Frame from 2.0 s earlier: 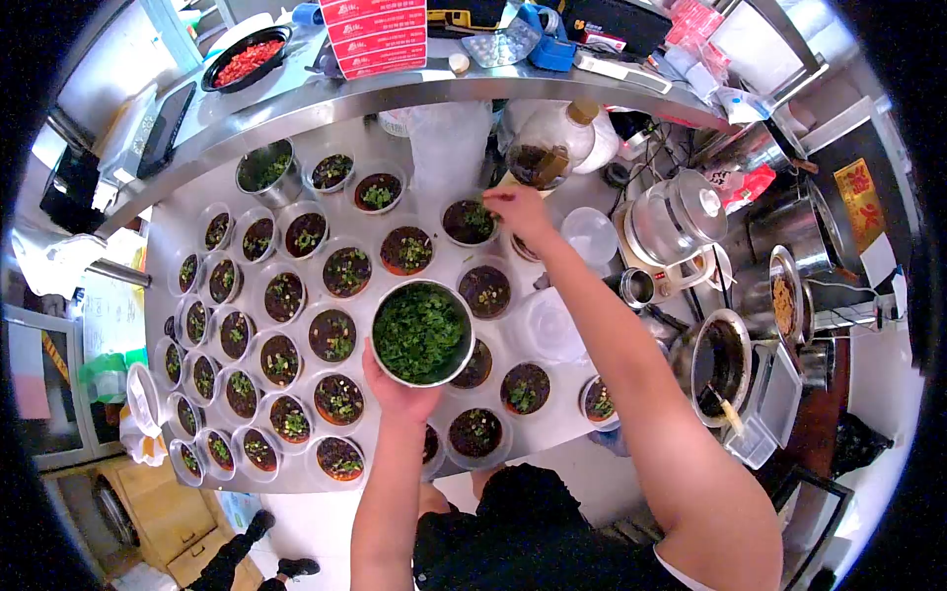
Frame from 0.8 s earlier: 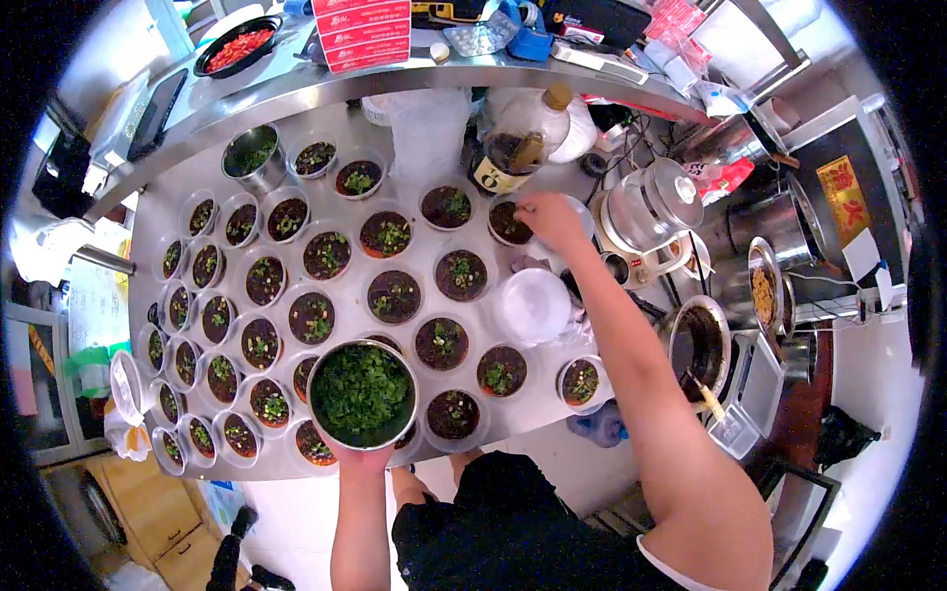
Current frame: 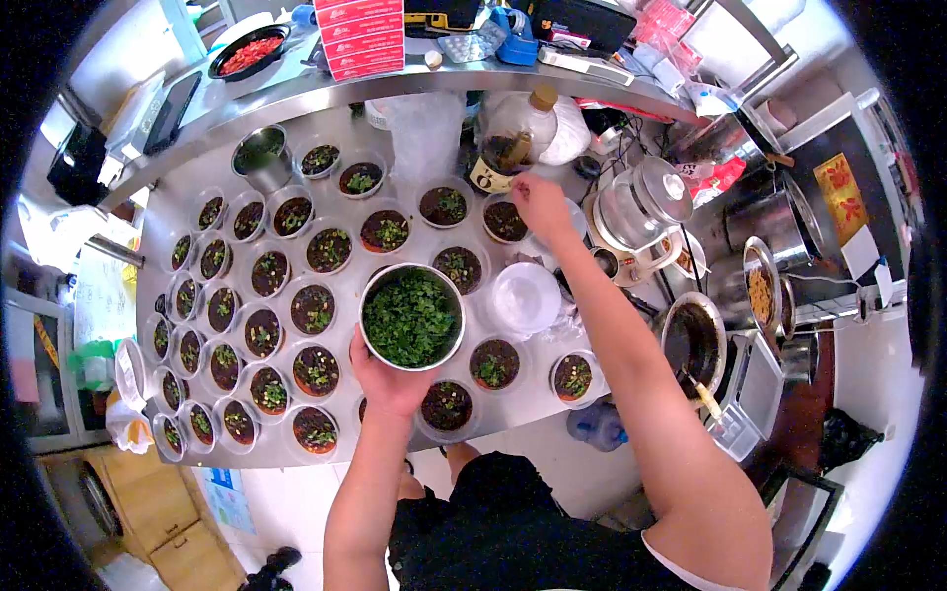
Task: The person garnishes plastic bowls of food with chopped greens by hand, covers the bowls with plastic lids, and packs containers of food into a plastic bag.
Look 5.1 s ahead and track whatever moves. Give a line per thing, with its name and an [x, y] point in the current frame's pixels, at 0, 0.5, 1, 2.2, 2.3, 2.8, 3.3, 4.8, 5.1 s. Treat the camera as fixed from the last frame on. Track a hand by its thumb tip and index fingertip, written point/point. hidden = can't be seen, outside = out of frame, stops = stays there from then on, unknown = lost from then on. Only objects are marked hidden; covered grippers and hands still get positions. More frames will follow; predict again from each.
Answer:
metal bowl of chopped greens: [411, 316] [409, 324] [440, 284] [483, 265] [483, 255] [472, 237] [429, 253] [319, 408] [443, 347]
left hand: [357, 325]/[397, 292] [356, 331]/[399, 299] [383, 289]/[425, 262] [437, 264]/[477, 244] [433, 256]/[473, 235] [417, 241]/[456, 218] [375, 263]/[407, 241] [261, 409]/[312, 381] [374, 326]/[443, 305]
right hand: [510, 198]/[511, 193] [431, 343]/[426, 330] [531, 203]/[532, 204] [505, 247]/[494, 235] [513, 233]/[503, 223] [492, 205]/[487, 198] [508, 205]/[510, 200] [345, 456]/[333, 426] [494, 324]/[500, 300]

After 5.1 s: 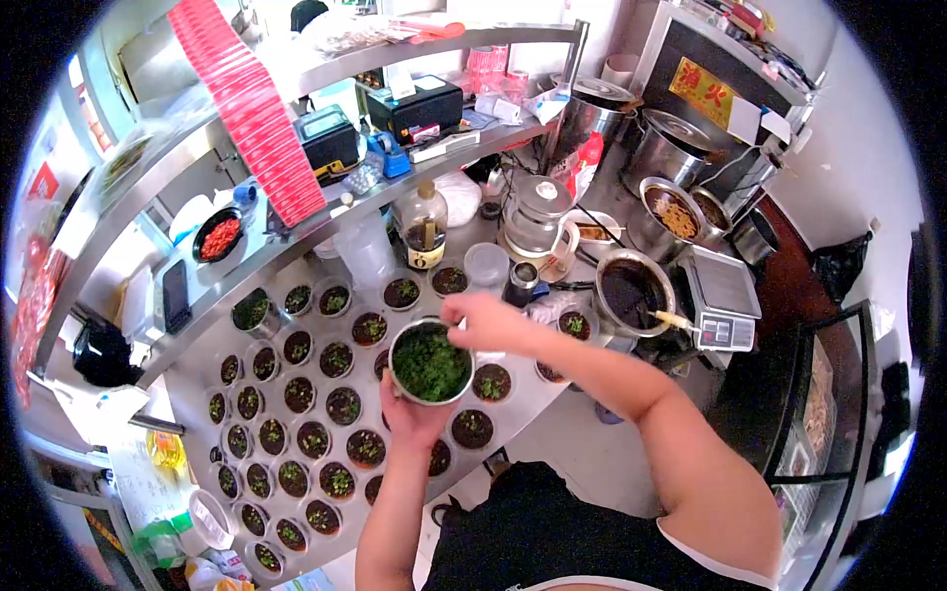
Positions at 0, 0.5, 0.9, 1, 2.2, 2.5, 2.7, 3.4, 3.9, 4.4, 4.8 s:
metal bowl of chopped greens: [431, 362] [470, 213] [462, 237] [462, 226] stops
grey wiping cloth: [550, 310] [550, 310] [550, 310] [550, 310] [658, 419] [646, 507] [687, 527] [728, 512] [695, 519] [707, 543] [680, 533]
left hand: [388, 369]/[421, 342] [414, 305]/[425, 299] [423, 303]/[433, 299] [435, 302]/[442, 300] [654, 440]/[656, 423] [659, 494]/[658, 487] [689, 524]/[681, 529] [723, 519]/[719, 517] [700, 504]/[710, 488] [716, 525]/[713, 524] [667, 507]/[669, 493]
right hand: [452, 336]/[450, 323] [483, 199]/[488, 193] [480, 223]/[481, 221] [478, 209]/[481, 211] [675, 456]/[677, 447] [719, 535]/[704, 517] [659, 546]/[683, 533] [725, 535]/[727, 517] [713, 518]/[703, 501] [703, 538]/[695, 529] [679, 523]/[670, 517]

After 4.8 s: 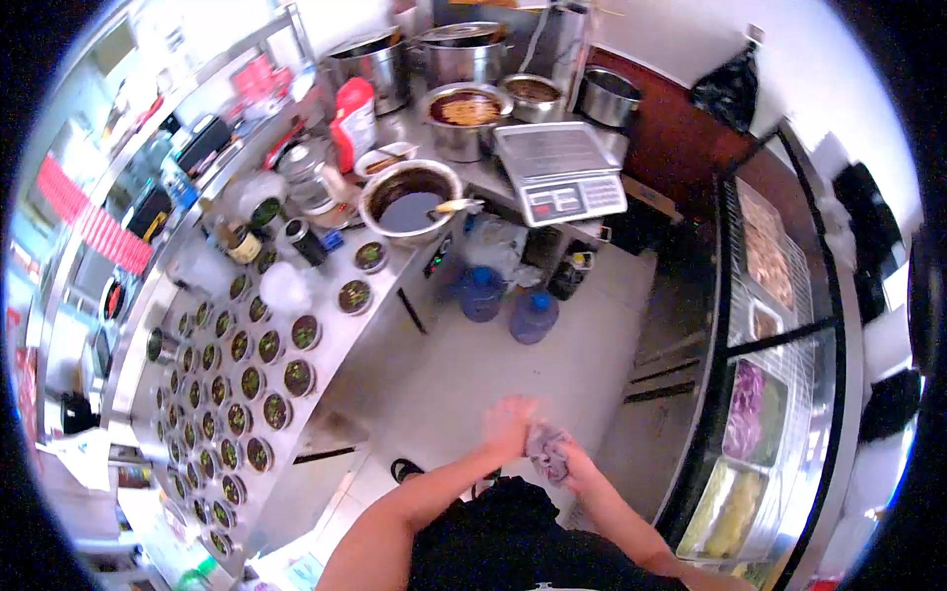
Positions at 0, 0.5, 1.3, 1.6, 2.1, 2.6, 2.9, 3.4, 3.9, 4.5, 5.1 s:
grey wiping cloth: [549, 451] [491, 255] [442, 153] [442, 153] hidden hidden hidden hidden hidden hidden hidden
stack of clear plastic lids: [288, 232] [288, 232] [288, 232] [288, 232] [288, 232] [288, 232] [287, 231] [281, 229] [194, 317] [203, 541] outside
left hand: [532, 419]/[530, 400] [372, 554]/[366, 556] [414, 495]/[410, 499] [339, 497]/[315, 497] [219, 516]/[209, 510] [181, 377]/[176, 362] [205, 372]/[201, 360] [216, 386]/[214, 377] [178, 362]/[198, 349] [203, 551]/[211, 528] outside
right hand: [552, 437]/[540, 430] [507, 243]/[509, 251] [519, 303]/[520, 305] [320, 276]/[317, 270] [228, 279]/[227, 275] [250, 246]/[253, 242] [294, 254]/[291, 243] [286, 243]/[274, 232] [194, 293]/[177, 300] [219, 547]/[187, 525] [220, 559]/[194, 552]

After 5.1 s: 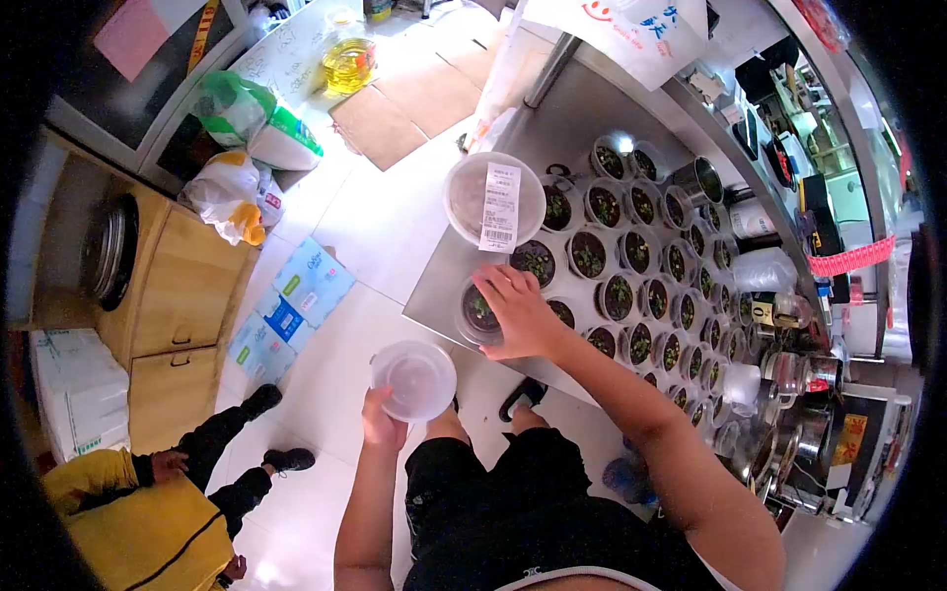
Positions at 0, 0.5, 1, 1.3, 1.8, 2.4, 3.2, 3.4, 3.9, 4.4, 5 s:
stack of clear plastic lids: [413, 381] [437, 345] [509, 375] [534, 370] [508, 374] [566, 380] [601, 389] [586, 395] [550, 384] [521, 331] [535, 316]
clear plastic lid: [487, 307] [470, 311] stops
clear plastic lid: hidden hidden hidden hidden hidden hidden [617, 384] [615, 383] [618, 344] stops
clear plastic lid: hidden hidden hidden hidden hidden hidden hidden hidden hidden [545, 286] [531, 268]
left hand: [384, 386]/[403, 363] [405, 347]/[425, 328] [494, 393]/[473, 359] [530, 389]/[495, 344] [502, 383]/[477, 348] [553, 386]/[532, 356] [600, 413]/[577, 374] [582, 412]/[566, 378] [540, 383]/[526, 362] [511, 325]/[500, 312] [512, 307]/[499, 293]
right hand: [494, 347]/[482, 279] [464, 354]/[458, 289] [509, 427]/[516, 336] [527, 424]/[545, 334] [544, 365]/[579, 304] [558, 425]/[584, 358] [600, 426]/[630, 359] [613, 427]/[629, 362] [585, 412]/[606, 334] [546, 332]/[559, 263] [542, 351]/[558, 269]

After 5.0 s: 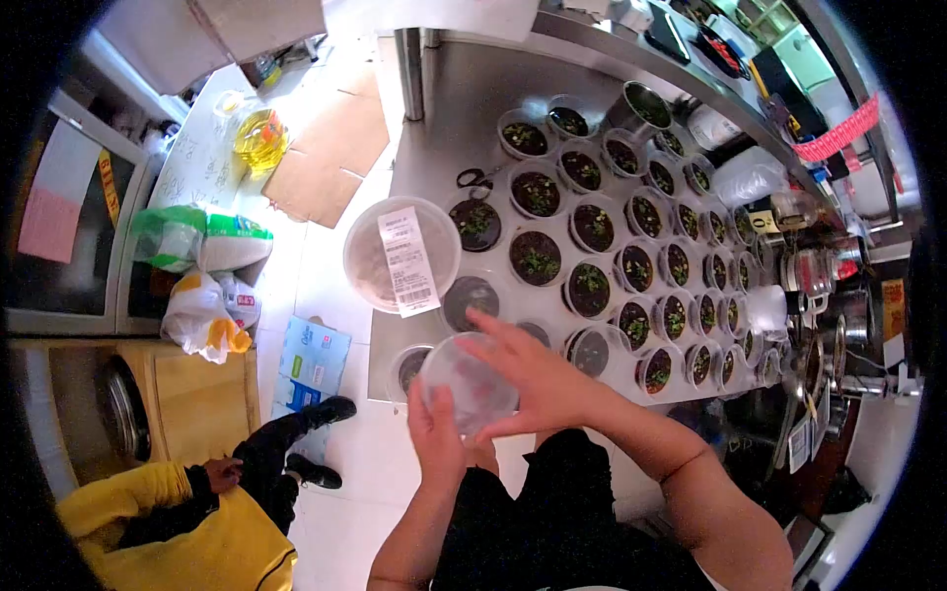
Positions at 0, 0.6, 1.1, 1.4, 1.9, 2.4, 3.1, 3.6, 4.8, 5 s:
stack of clear plastic lids: [469, 384] [545, 206] [529, 217] [583, 221] [533, 274] [460, 132] [536, 124] stops
clear plastic lid: hidden [514, 252] [475, 217] [475, 217] [475, 217] [475, 217] [482, 216] [485, 221] [524, 235] [511, 227]
clear plastic lid: hidden hidden hidden [555, 297] [542, 246] [550, 242] [549, 247] [551, 250] hidden hidden
plastic bowl of garnished food: [473, 225] [473, 225] [473, 225] [473, 225] [473, 225] [473, 225] [478, 222] [481, 226] [519, 241] [508, 233]
plastic bowl of garnished food: [534, 257] [534, 257] [534, 257] [534, 257] [534, 257] [534, 257] [535, 259] [538, 260] [515, 262] [500, 256]
left hand: [438, 386]/[432, 363] [467, 284]/[446, 262] [470, 295]/[451, 278] [514, 294]/[507, 276] [459, 331]/[434, 309] [418, 141]/[409, 138] [485, 252]/[500, 180] [490, 253]/[488, 173] [514, 248]/[501, 196] [504, 245]/[502, 196]
right hand: [485, 424]/[472, 327] [549, 295]/[509, 217] [537, 307]/[507, 215] [565, 353]/[536, 268] [540, 279]/[545, 222] [603, 208]/[611, 177] [536, 284]/[555, 235] [552, 285]/[557, 236] stops

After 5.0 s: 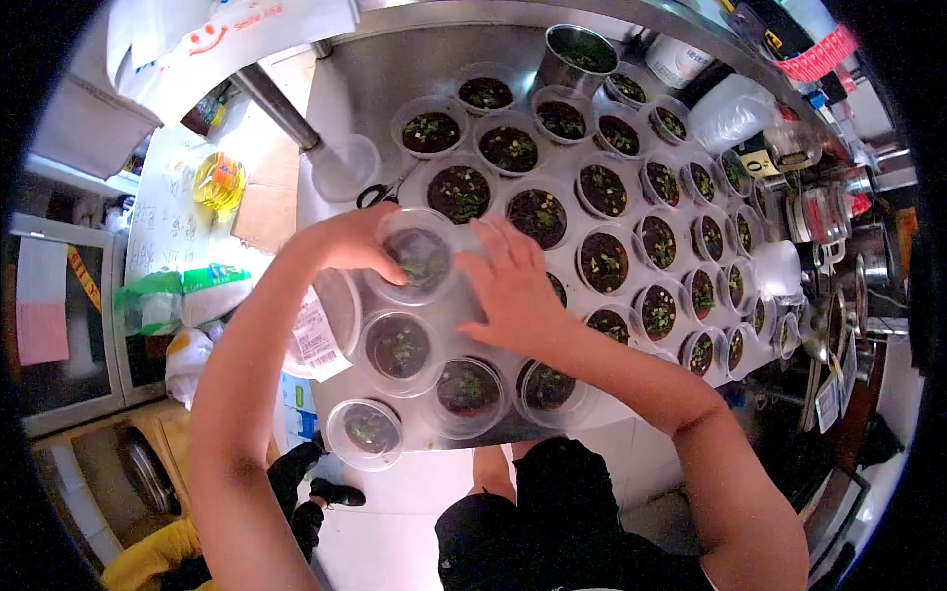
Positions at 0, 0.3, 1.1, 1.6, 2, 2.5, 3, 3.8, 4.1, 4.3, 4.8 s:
clear plastic lid: [365, 433] [365, 433] [365, 433] [365, 433] [365, 433] [368, 424] [375, 413] stops
clear plastic lid: [468, 394] [468, 394] [468, 394] [468, 394] [468, 394] [468, 394] [468, 394] [459, 395] [452, 390] [439, 291] [427, 252]
clear plastic lid: [398, 349] [398, 349] [398, 349] [398, 349] [398, 349] [396, 336] [424, 283] [393, 281] [393, 281] [393, 281] hidden
clear plastic lid: [413, 256] [380, 211] [388, 201] [395, 167] stops
plastic bowl of garnished food: [416, 260] [381, 215] [388, 207] [396, 171] stops
plastic bowl of garnished food: [417, 287] [388, 245] [388, 234] [394, 198] stops
plastic bowl of garnished food: [398, 347] [398, 347] [398, 347] [398, 347] [398, 347] [396, 337] [425, 285] [411, 280] stops
plastic bowl of garnished food: [468, 390] [468, 390] [468, 390] [468, 390] [468, 390] [468, 390] [468, 390] [461, 399] [454, 393] [441, 297] [429, 256]
left hand: [400, 286]/[402, 216] [369, 235]/[363, 180] [355, 167]/[367, 173] [358, 156]/[354, 140] [402, 459]/[312, 418] [402, 440]/[334, 399] [414, 425]/[379, 390] [457, 437]/[427, 415] [452, 434]/[435, 416] [436, 348]/[409, 326] [431, 305]/[393, 304]
right hand: [466, 324]/[466, 257] [469, 256]/[471, 224] [391, 250]/[379, 186] [401, 201]/[381, 149] [410, 411]/[397, 341] [405, 368]/[384, 308] [421, 321]/[399, 257] [466, 434]/[429, 384] [458, 424]/[416, 385] [441, 337]/[398, 281] [557, 385]/[565, 324]

